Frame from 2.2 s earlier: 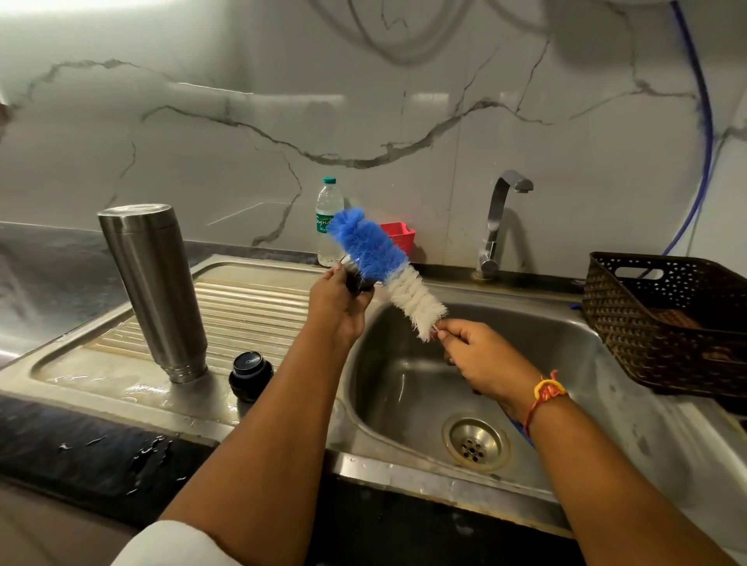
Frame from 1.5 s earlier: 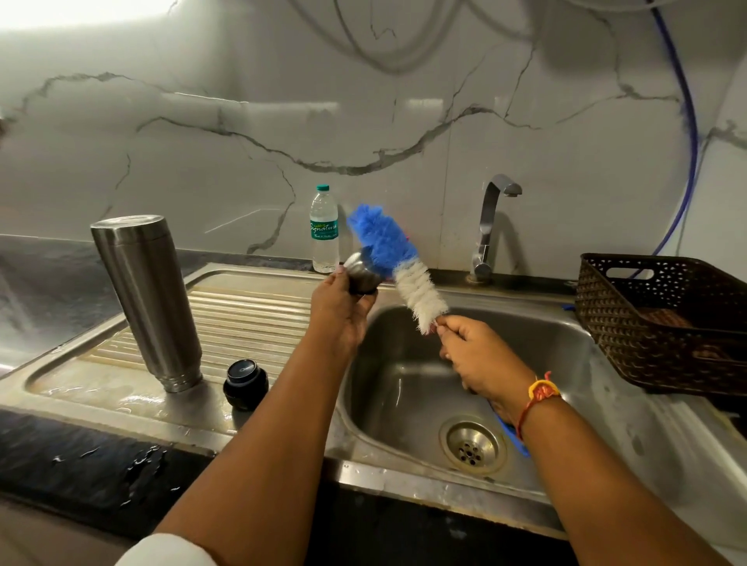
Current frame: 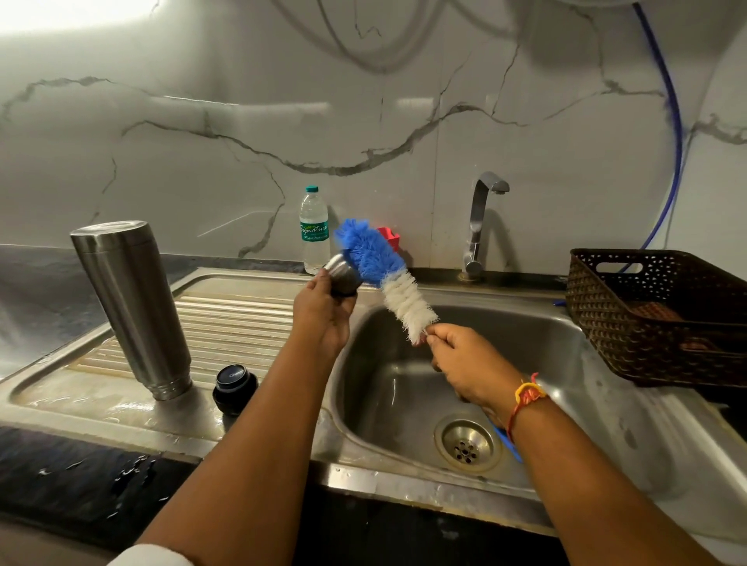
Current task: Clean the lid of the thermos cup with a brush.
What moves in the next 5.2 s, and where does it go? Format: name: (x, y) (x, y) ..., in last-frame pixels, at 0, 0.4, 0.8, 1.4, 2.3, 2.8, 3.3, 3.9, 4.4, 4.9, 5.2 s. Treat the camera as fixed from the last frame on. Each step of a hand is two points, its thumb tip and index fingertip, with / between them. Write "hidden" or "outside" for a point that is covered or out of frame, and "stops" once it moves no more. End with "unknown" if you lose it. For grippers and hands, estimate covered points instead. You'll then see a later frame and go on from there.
blue and white bottle brush: (417, 317) (420, 316) (424, 300) (411, 307) (401, 319) (403, 315) (409, 303) (420, 310) (419, 312) (404, 304) (406, 301)
small steel thermos cup lid: (342, 274) (354, 267) (362, 277) (345, 270) (340, 270) (351, 280) (328, 258) (359, 264) (345, 249) (347, 244) (349, 243)
left hand: (328, 272)/(336, 270) (333, 269)/(344, 267) (345, 274)/(356, 269) (340, 273)/(343, 261) (348, 271)/(358, 259) (340, 258)/(364, 258) (323, 262)/(328, 253) (347, 267)/(356, 259) (329, 260)/(336, 253) (353, 267)/(358, 254) (354, 267)/(358, 254)
right hand: (431, 332)/(415, 331) (429, 331)/(412, 339) (440, 320)/(425, 327) (425, 327)/(409, 329) (416, 339)/(401, 338) (417, 337)/(402, 337) (421, 325)/(405, 330) (430, 328)/(412, 335) (433, 329)/(411, 333) (411, 322)/(384, 318) (419, 321)/(388, 317)

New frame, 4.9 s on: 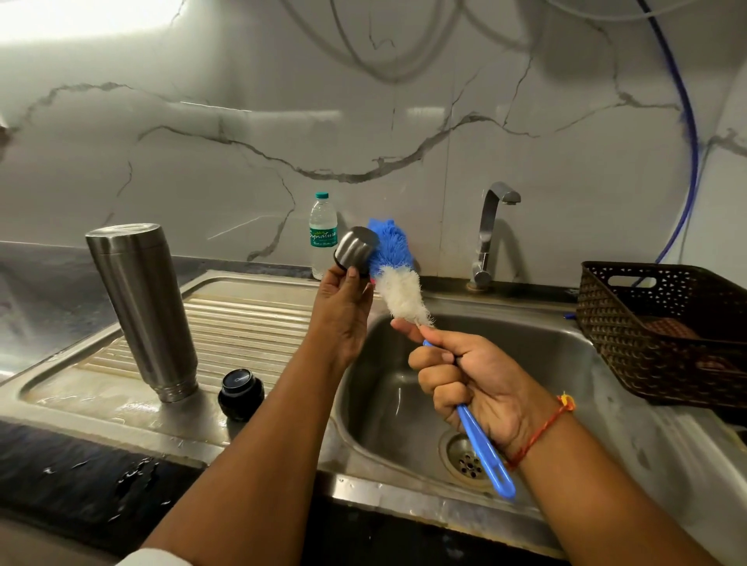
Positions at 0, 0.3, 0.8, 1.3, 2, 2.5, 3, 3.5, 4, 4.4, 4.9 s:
blue and white bottle brush: (412, 313) (414, 310) (430, 308) (416, 320) (418, 312) (448, 306) (442, 299) (414, 316) (412, 327) (396, 332) (397, 339)
small steel thermos cup lid: (356, 251) (358, 250) (366, 260) (356, 284) (371, 297) (365, 271) (335, 275) (304, 280) (312, 283) (317, 287) (320, 277)
left hand: (362, 275)/(367, 261) (363, 274)/(367, 261) (347, 272)/(359, 261) (341, 275)/(353, 270) (360, 278)/(372, 274) (345, 267)/(353, 261) (318, 252)/(325, 261) (293, 265)/(304, 268) (305, 259)/(320, 265) (310, 262)/(321, 267) (306, 256)/(322, 265)
right hand: (420, 331)/(392, 326) (427, 331)/(395, 325) (438, 326)/(412, 328) (427, 338)/(409, 345) (435, 329)/(415, 332) (455, 321)/(437, 330) (444, 328)/(438, 333) (431, 337)/(423, 324) (437, 341)/(425, 328) (422, 343)/(404, 358) (413, 359)/(404, 361)

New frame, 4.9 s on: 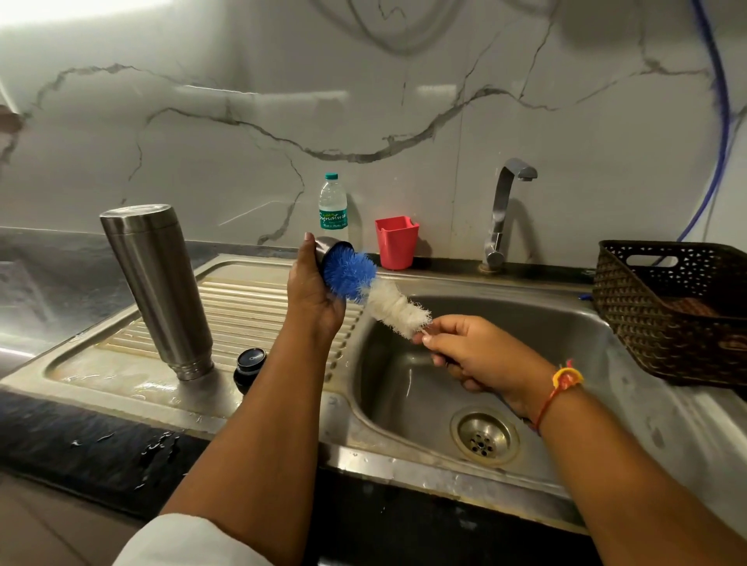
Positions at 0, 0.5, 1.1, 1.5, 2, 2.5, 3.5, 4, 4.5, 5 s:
blue and white bottle brush: (410, 319) (430, 303) (408, 303) (411, 306) (412, 299) (402, 313) (423, 307) (412, 312) (417, 303) (417, 306)
small steel thermos cup lid: (331, 258) (338, 274) (326, 268) (328, 263) (316, 266) (322, 263) (308, 268) (316, 259) (340, 250) (336, 251)
left hand: (317, 236)/(333, 246) (330, 243)/(342, 254) (320, 243)/(337, 253) (321, 250)/(334, 256) (328, 243)/(337, 253) (315, 249)/(331, 253) (291, 244)/(310, 253) (310, 242)/(329, 247) (332, 239)/(345, 245) (324, 235)/(345, 249)
right hand: (426, 338)/(417, 340) (468, 315)/(465, 309) (447, 315)/(435, 337) (441, 332)/(448, 330) (451, 310)/(450, 324) (433, 345)/(439, 336) (455, 318)/(448, 348) (449, 325)/(436, 348) (455, 322)/(437, 343) (442, 326)/(430, 337)

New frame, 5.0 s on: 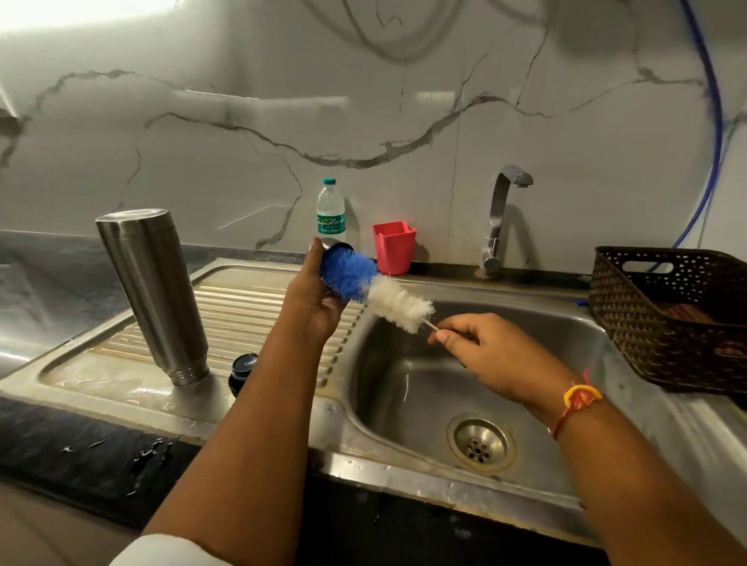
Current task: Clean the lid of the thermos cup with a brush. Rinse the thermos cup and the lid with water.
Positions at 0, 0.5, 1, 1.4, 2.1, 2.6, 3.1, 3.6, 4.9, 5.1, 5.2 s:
blue and white bottle brush: (412, 312) (408, 311) (410, 314) (413, 310) (449, 300) (411, 323) (410, 325) (436, 300) (407, 182) (402, 187) (402, 187)
small steel thermos cup lid: (333, 257) (338, 244) (329, 268) (322, 252) (303, 248) (287, 334) (290, 348) (276, 337) hidden hidden hidden
left hand: (320, 240)/(341, 254) (332, 243)/(337, 243) (314, 244)/(336, 257) (314, 235)/(341, 243) (305, 235)/(300, 242) (305, 337)/(278, 316) (303, 354)/(280, 327) (383, 304)/(365, 259) (381, 249)/(356, 221) (378, 254)/(351, 226) (376, 256)/(349, 226)
right hand: (437, 332)/(426, 343) (442, 329)/(423, 347) (441, 336)/(434, 341) (445, 326)/(426, 345) (478, 323)/(460, 343) (440, 339)/(429, 361) (442, 343)/(431, 361) (472, 332)/(466, 331) (404, 142)/(408, 151) (405, 148)/(410, 155) (406, 152)/(411, 156)

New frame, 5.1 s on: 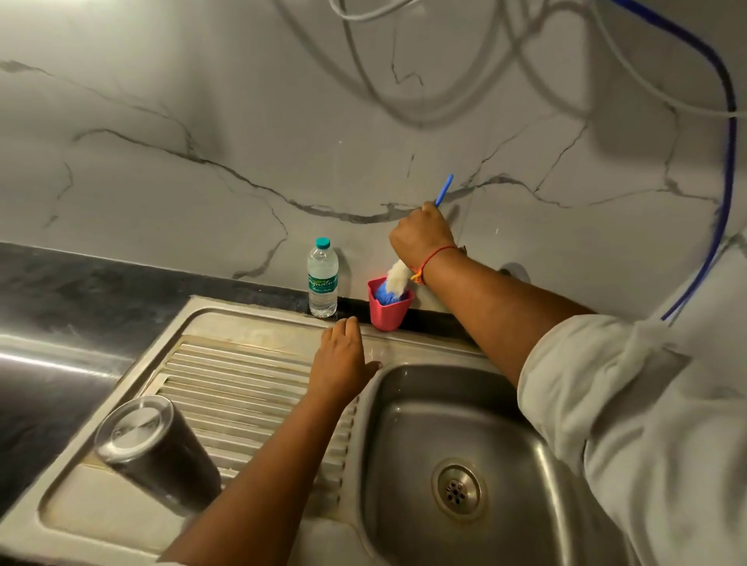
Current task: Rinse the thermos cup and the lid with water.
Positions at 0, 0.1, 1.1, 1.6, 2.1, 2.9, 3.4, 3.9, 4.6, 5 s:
small steel thermos cup lid: hidden hidden (299, 452) (427, 418) (521, 384) (504, 378) (497, 373) (508, 374) (504, 381) (505, 384)
left hand: (383, 359)/(353, 314) (381, 360)/(350, 316) (288, 444)/(291, 419) (399, 412)/(400, 385) (476, 361)/(503, 332) (484, 362)/(488, 341) (520, 375)/(497, 360) (492, 354)/(508, 363) (489, 373)/(506, 381) (489, 387)/(507, 390)
right hand: (414, 239)/(418, 241) (415, 242)/(419, 243) (285, 496)/(285, 449) (421, 420)/(437, 406) (536, 381)/(523, 386) (519, 367)/(497, 371) (516, 350)/(489, 371) (517, 369)/(510, 366) (503, 395)/(505, 393) (495, 393)/(514, 368)

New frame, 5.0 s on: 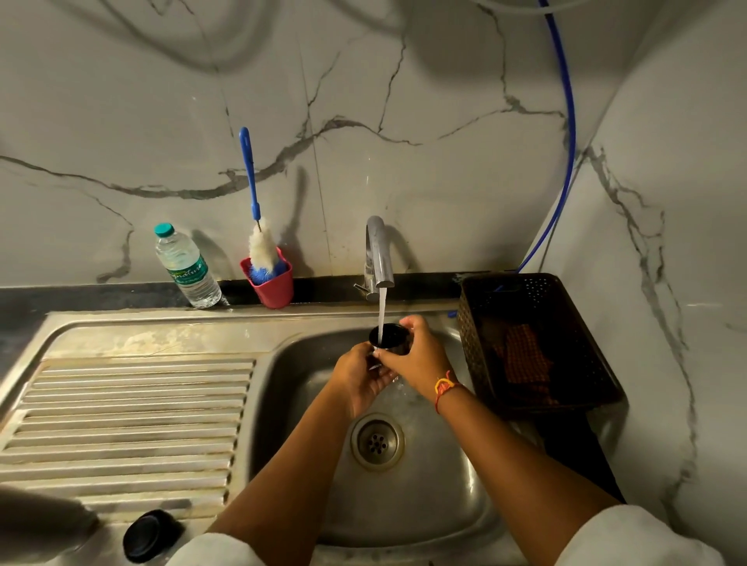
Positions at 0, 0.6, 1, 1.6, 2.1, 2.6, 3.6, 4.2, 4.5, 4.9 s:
small steel thermos cup lid: (389, 342) (396, 339) (392, 350) (386, 346) (379, 367) (347, 395) (181, 454) stops
black thermos stopper: (152, 536) (152, 536) (152, 536) (152, 536) (152, 536) (152, 536) (159, 526) (249, 468) (335, 393) (350, 324)
left hand: (372, 348)/(392, 347) (360, 331)/(366, 325) (359, 309)/(355, 290) (364, 337)/(378, 326) (354, 390)/(364, 387) (324, 424)/(320, 401) (180, 527)/(159, 509) (266, 447)/(257, 447) (333, 376)/(331, 387) (349, 309)/(348, 317)
right hand: (374, 355)/(395, 325) (375, 353)/(393, 327) (378, 367)/(393, 329) (372, 365)/(385, 330) (373, 393)/(375, 355) (339, 416)/(344, 378) (175, 486)/(168, 434) (303, 390)/(312, 385) (359, 335)/(371, 311) (366, 295)/(375, 286)

